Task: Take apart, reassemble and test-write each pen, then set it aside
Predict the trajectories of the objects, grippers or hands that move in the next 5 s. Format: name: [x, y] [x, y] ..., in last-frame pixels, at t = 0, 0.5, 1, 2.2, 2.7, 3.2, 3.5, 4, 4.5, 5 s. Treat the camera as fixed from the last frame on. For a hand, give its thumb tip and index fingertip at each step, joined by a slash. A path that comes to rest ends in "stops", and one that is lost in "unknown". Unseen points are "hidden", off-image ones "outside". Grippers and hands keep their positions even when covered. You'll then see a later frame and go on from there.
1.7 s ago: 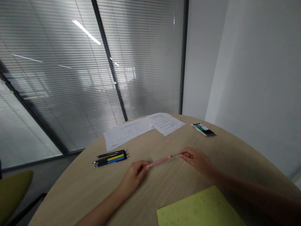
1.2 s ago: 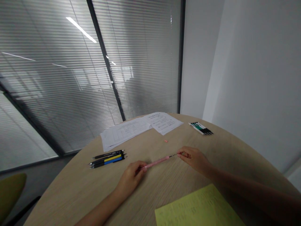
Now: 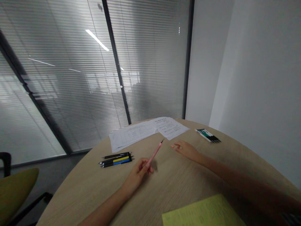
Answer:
pink pen: [155, 154] [159, 158] [165, 168] [165, 169] [167, 172] [168, 174] [168, 174] [168, 172] [169, 175] [169, 175]
small pink pen tip cone: [172, 146] [177, 148] [186, 162] [186, 165] [185, 168] [186, 172] [185, 170] [185, 169] [185, 172] [185, 174]
left hand: [151, 163]/[151, 166] [151, 166]/[151, 168] [153, 173]/[154, 173] [153, 174]/[155, 172] [155, 176]/[159, 173] [157, 179]/[160, 177] [156, 179]/[160, 177] [157, 177]/[160, 176] [157, 180]/[160, 178] [157, 180]/[160, 178]
right hand: [176, 147]/[174, 147] [178, 151]/[177, 151] [185, 162]/[185, 162] [185, 167]/[186, 167] [184, 170]/[183, 171] [186, 172]/[186, 174] [184, 170]/[185, 172] [185, 170]/[185, 171] [184, 174]/[184, 176] [182, 173]/[184, 178]

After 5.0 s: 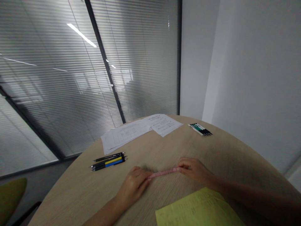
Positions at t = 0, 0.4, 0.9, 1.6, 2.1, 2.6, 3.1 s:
right hand: [176, 169]/[177, 174] [178, 169]/[175, 164] [178, 169]/[176, 165] [177, 168]/[179, 171] [177, 169]/[178, 172] [178, 169]/[179, 173] [179, 165]/[176, 166]

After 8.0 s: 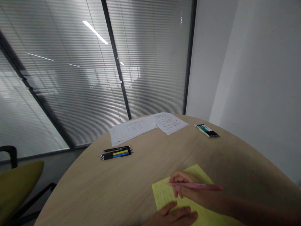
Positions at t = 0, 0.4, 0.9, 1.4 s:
right hand: [173, 188]/[173, 185] [172, 189]/[176, 190] [175, 187]/[182, 190] [178, 190]/[183, 191]

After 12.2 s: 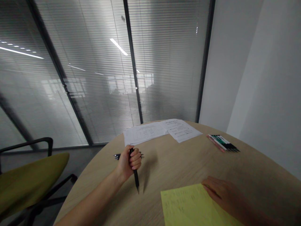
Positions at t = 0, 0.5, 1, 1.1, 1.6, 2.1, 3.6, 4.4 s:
yellow sheet of paper: [195, 208] [195, 208] [195, 208] [195, 208] [200, 210] [207, 217] [208, 223] [208, 223]
black click pen: [135, 171] [137, 170] [144, 177] [148, 179] [170, 199] [226, 191] [217, 213] [220, 198]
left hand: [136, 146]/[130, 157] [135, 145]/[130, 157] [137, 147]/[136, 160] [141, 150]/[142, 161] [162, 177]/[171, 185] outside/[185, 196] outside/[192, 223] outside

